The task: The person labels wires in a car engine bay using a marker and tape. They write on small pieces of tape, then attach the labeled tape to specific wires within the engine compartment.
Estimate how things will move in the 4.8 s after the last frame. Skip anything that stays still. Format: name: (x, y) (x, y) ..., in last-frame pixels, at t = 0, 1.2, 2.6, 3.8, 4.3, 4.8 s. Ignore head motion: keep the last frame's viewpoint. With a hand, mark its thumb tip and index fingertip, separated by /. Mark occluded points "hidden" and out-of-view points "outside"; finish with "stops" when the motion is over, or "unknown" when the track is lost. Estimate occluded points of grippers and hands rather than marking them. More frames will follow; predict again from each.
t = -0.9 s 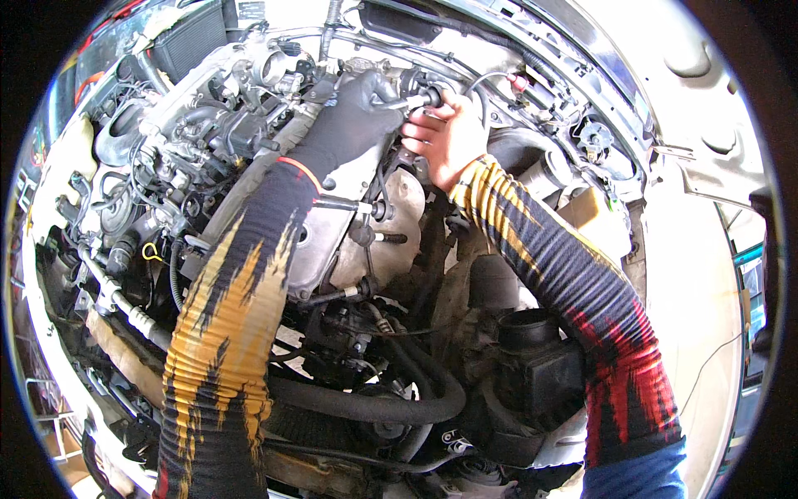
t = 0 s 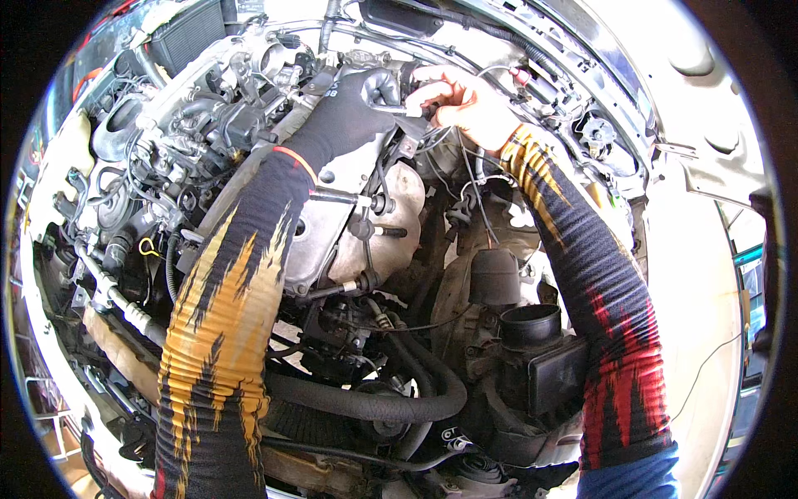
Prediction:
black spark plug wire with boot: (415, 111) (424, 111) (441, 99) hidden hidden hidden
left hand: (398, 119)/(392, 103) (394, 113)/(386, 105) (347, 11)/outside outside/(246, 486) outside/(230, 482) outside/(188, 495)
right hand: (437, 116)/(411, 77) (419, 123)/(407, 104) (437, 99)/(459, 87) unknown

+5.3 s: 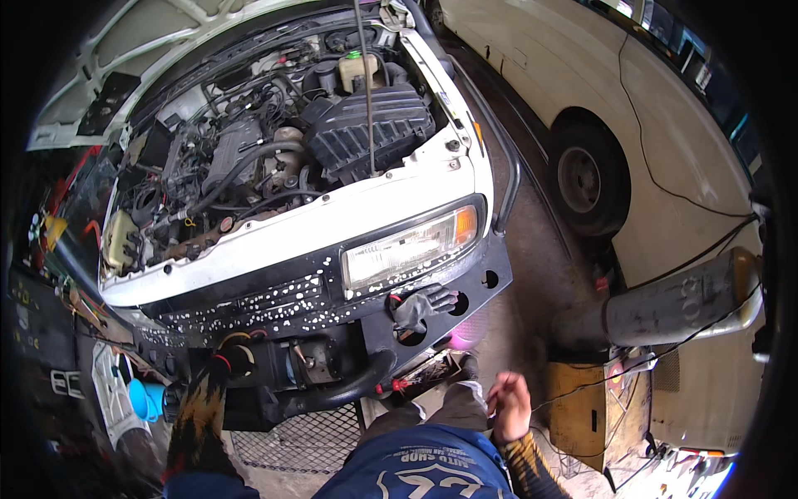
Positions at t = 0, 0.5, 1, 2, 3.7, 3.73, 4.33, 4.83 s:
roll of masking tape: (239, 354) (552, 148) (583, 130) hidden hidden hidden hidden hidden
black work glove with red cuff: (420, 307) (420, 307) (420, 307) (383, 494) (185, 474) (181, 473) (164, 466) (167, 446)
left hand: (248, 372)/(240, 367) (414, 237)/(402, 224) (459, 177)/(448, 158) outside (175, 490)/(176, 488) (175, 492)/(176, 491) (158, 489)/(162, 491) (155, 475)/(158, 477)
right hand: (501, 390)/(497, 375) (497, 299)/(488, 302) (546, 294)/(544, 287) outside (193, 483)/(192, 486) (188, 483)/(186, 487) (157, 471)/(148, 461) (156, 437)/(158, 428)

